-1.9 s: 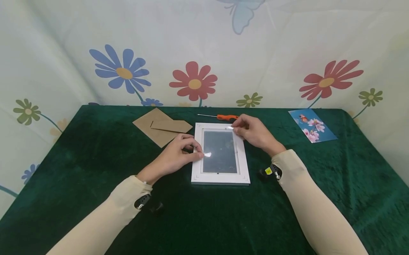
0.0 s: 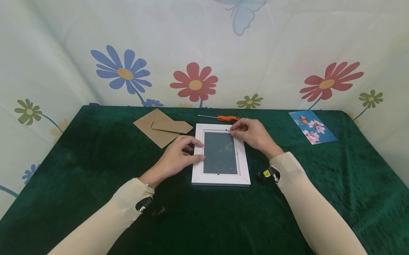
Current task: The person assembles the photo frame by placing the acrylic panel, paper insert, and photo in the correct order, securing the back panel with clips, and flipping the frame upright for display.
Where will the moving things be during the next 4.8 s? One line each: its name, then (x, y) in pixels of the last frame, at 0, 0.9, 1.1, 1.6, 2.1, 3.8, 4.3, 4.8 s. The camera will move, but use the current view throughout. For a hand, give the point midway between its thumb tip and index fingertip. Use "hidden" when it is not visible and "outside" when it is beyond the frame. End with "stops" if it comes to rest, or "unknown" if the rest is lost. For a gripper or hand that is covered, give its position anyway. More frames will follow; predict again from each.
right hand: (227, 131) (239, 118) (247, 111) (265, 103) (287, 101) unknown

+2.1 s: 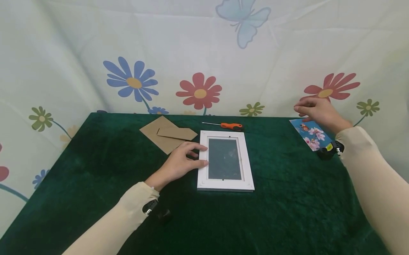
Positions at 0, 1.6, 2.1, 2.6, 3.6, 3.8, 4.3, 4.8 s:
blue butterfly and blossom photo: (313, 135) hidden hidden (313, 133) (287, 120) (278, 119) (266, 119) (256, 122)

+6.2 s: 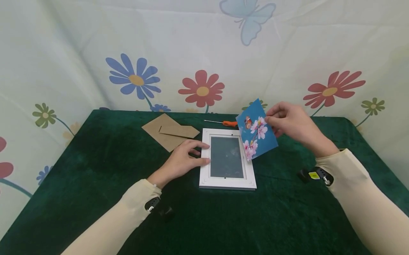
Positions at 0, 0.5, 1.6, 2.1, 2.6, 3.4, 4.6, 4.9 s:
blue butterfly and blossom photo: (257, 130) (256, 138) (251, 146) (252, 147) (248, 148) (241, 148) (234, 158) (233, 160)
right hand: (260, 118) (257, 125) (250, 130) (251, 133) (247, 136) (238, 137) (221, 144) (219, 145)

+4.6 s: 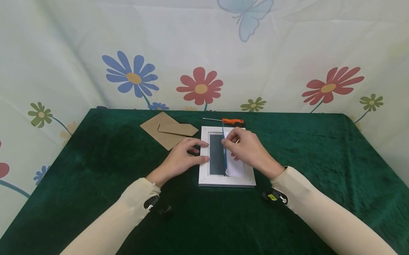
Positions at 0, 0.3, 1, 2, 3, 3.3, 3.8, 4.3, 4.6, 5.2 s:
blue butterfly and blossom photo: (233, 156) (232, 158) (228, 159) (221, 161) (223, 159) (225, 155) stops
right hand: (220, 142) (218, 143) (212, 146) (208, 149) (209, 148) (215, 143) (232, 133) (239, 134) (239, 136) (238, 139)

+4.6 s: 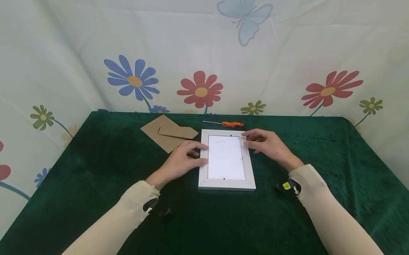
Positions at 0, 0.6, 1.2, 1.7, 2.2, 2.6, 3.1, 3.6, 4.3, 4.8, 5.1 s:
left hand: (203, 154) (203, 154) (203, 154) (202, 152) (200, 147) (187, 128) (163, 112) (152, 114) (146, 127) stops

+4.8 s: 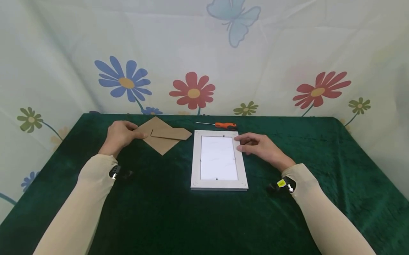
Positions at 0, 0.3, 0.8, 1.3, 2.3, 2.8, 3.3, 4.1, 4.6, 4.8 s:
brown back panel with stand: (162, 135) (161, 134) (159, 128) (160, 122) (196, 131) (215, 138) (219, 145) (218, 149) stops
left hand: (140, 131) (138, 129) (136, 114) (137, 105) (175, 110) (195, 115) (201, 121) (203, 126) stops

